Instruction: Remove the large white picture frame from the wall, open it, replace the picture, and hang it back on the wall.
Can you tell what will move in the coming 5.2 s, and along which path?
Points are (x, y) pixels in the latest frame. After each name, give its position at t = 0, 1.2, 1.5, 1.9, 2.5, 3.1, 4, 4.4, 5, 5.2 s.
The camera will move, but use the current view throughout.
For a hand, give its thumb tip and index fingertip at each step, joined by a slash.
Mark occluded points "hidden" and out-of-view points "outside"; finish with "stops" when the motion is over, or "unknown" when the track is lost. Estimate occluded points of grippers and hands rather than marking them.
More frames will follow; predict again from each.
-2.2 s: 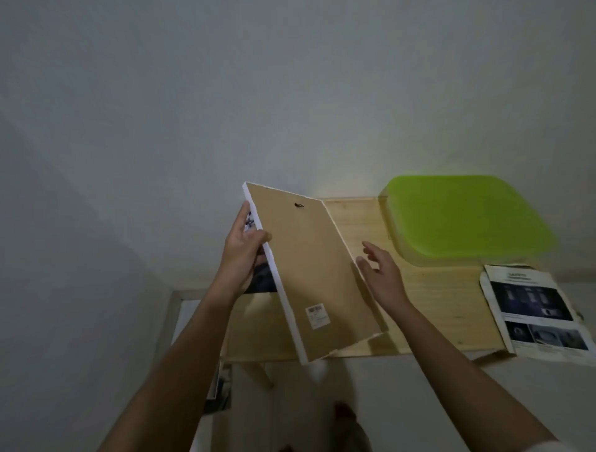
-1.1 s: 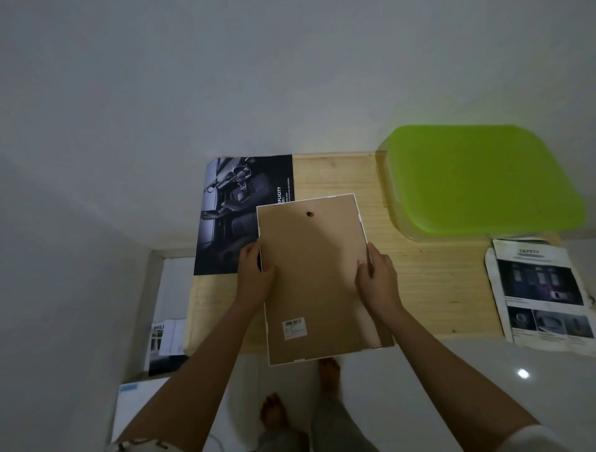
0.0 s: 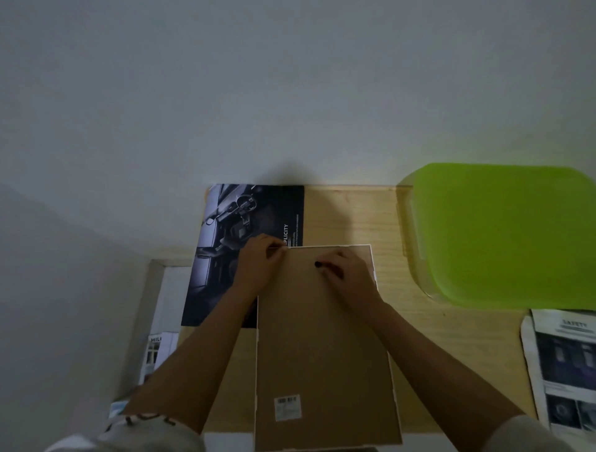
left hand: (283, 247)/(284, 246) (257, 281)/(251, 268) (257, 306)/(257, 290) (255, 306)/(257, 289) (255, 366)/(256, 337) stops

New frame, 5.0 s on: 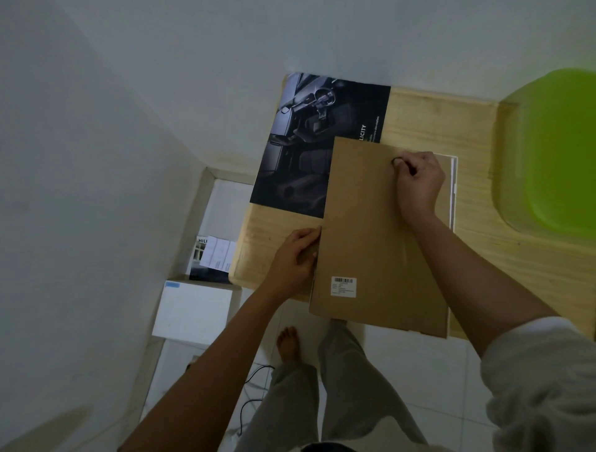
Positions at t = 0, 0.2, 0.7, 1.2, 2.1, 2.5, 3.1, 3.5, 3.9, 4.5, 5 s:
brown backing board: (386, 236) (386, 236) (383, 228) (371, 233) (518, 362) (531, 353) (514, 337) (511, 333) (511, 332) (509, 327) (512, 335)
left hand: (314, 249)/(320, 226) (314, 249)/(320, 226) (325, 230)/(322, 211) (300, 231)/(299, 207) (452, 337)/(460, 310) (469, 339)/(465, 306) (469, 354)/(446, 312) (475, 351)/(458, 318) (491, 335)/(478, 291) (485, 324)/(478, 282) (369, 257)/(342, 214)
right hand: (398, 161)/(397, 153) (400, 160)/(397, 154) (401, 151)/(397, 145) (424, 194)/(438, 182) (590, 365)/outside (594, 349)/outside (569, 336)/outside (565, 340)/(576, 330) (535, 333)/(554, 306) (531, 328)/(554, 299) (432, 231)/(447, 212)

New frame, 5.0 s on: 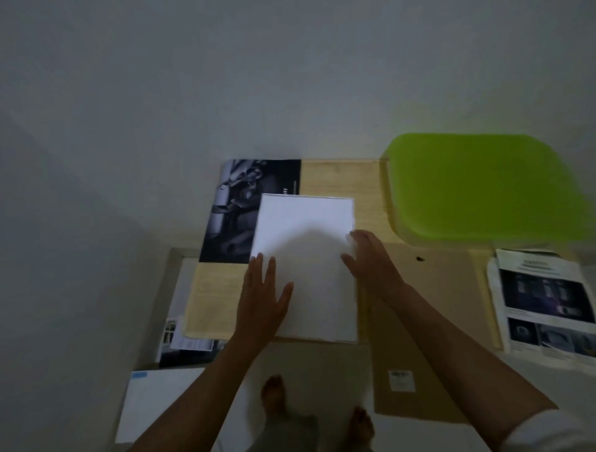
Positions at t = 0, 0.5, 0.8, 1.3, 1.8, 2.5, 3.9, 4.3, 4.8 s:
white paper sheet: (304, 265) (306, 264) (307, 265) (306, 265) (306, 265) (471, 267) (506, 331) (509, 328) (536, 306)
left hand: (292, 283)/(270, 255) (274, 295)/(251, 256) (274, 293)/(251, 257) (270, 292)/(249, 256) (265, 282)/(252, 255) (440, 280)/(430, 256) (511, 358)/(517, 342) (491, 332)/(478, 319) (291, 266)/(285, 256)
right hand: (340, 255)/(352, 240) (318, 225)/(343, 203) (317, 225)/(339, 207) (333, 246)/(349, 228) (327, 267)/(344, 237) (558, 289)/(584, 246) outside (588, 345)/outside (352, 260)/(358, 247)

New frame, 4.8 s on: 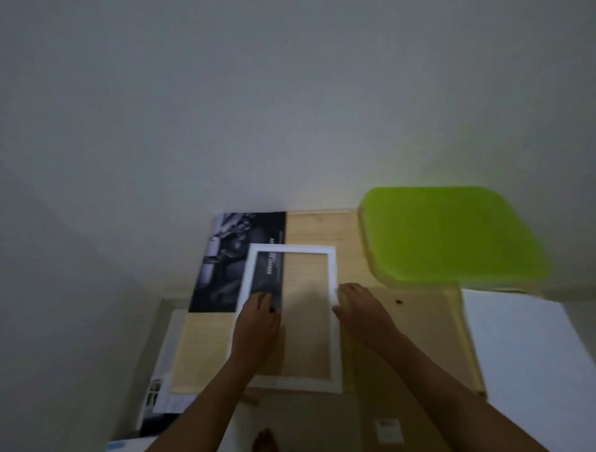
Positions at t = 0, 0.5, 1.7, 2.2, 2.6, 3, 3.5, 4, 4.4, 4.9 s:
double-sided car print: (242, 261) (244, 262) (229, 267) (202, 272) (185, 259) (233, 241) (285, 292) (302, 308) (299, 307) (285, 308)
left hand: (277, 313)/(271, 303) (211, 280)/(201, 266) (189, 290)/(186, 279) (154, 295)/(154, 283) (151, 274)/(150, 259) (233, 254)/(236, 234) (295, 311)/(302, 305) (280, 327)/(267, 300) (274, 324)/(256, 297) (259, 325)/(241, 298)
right hand: (333, 305)/(340, 292) (236, 289)/(245, 273) (247, 280)/(250, 264) (248, 280)/(250, 263) (244, 271)/(250, 254) (234, 208)/(235, 189) (331, 282)/(324, 259) (336, 296)/(339, 272) (330, 301)/(337, 280) (314, 305)/(322, 281)

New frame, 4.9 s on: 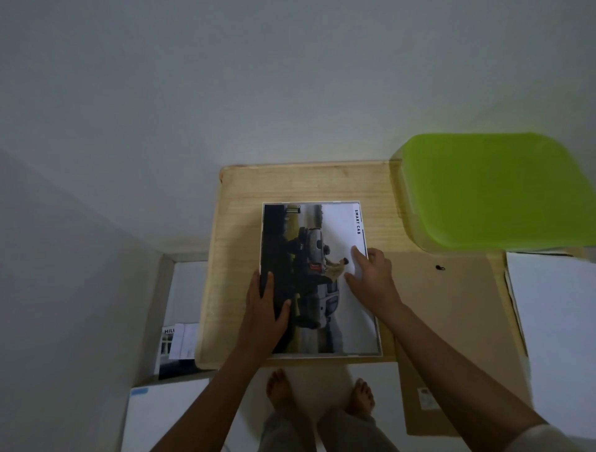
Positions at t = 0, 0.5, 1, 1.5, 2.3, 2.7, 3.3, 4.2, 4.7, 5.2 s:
brown backing board: (461, 336) (461, 336) (461, 336) (449, 341) (447, 348) (376, 341) (322, 287) (314, 283) stops
left hand: (289, 298)/(265, 268) (286, 300)/(263, 270) (289, 296)/(267, 269) (428, 318)/(403, 288) (408, 315)/(390, 286) (333, 304)/(314, 279) (275, 254)/(264, 232) (276, 257)/(259, 236) (272, 254)/(260, 232) (288, 281)/(260, 246)
right hand: (348, 273)/(355, 246) (344, 272)/(351, 246) (361, 283)/(361, 259) (493, 320)/(493, 309) (494, 319)/(498, 299) (427, 300)/(431, 282) (366, 248)/(367, 235) (345, 248)/(359, 229) (344, 248)/(355, 230) (334, 274)/(355, 245)

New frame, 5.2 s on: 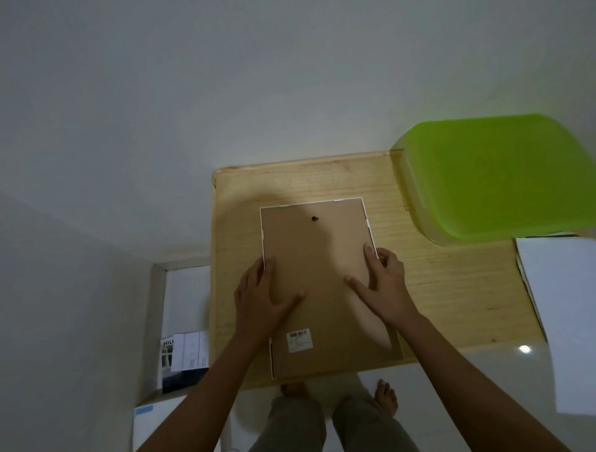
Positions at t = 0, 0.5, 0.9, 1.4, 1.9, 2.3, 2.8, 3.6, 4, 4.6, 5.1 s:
large white picture frame: (323, 284) (323, 281) (325, 281) (325, 272) (325, 270) (324, 270) (321, 265) (301, 153) (265, 191) (317, 120) hidden
brown backing board: (324, 284) (323, 281) (325, 281) (325, 271) (325, 270) (324, 270) (321, 265) (305, 168) hidden hidden hidden
double-sided car print: hidden hidden hidden hidden hidden hidden hidden hidden (264, 186) (316, 120) hidden
left hand: (302, 289)/(267, 253) (300, 283)/(268, 252) (299, 331)/(263, 285) (296, 322)/(264, 283) (295, 325)/(265, 288) (294, 321)/(271, 288) (289, 318)/(268, 288) (330, 118)/(253, 74) (221, 172)/(172, 148) (190, 69)/(158, 14) unknown
right hand: (348, 277)/(367, 243) (347, 270)/(366, 239) (348, 310)/(373, 260) (350, 312)/(375, 261) (350, 317)/(378, 274) (354, 312)/(375, 278) (372, 294)/(379, 266) (369, 209)/(359, 174) (282, 259)/(269, 222) (405, 86)/(396, 54) unknown

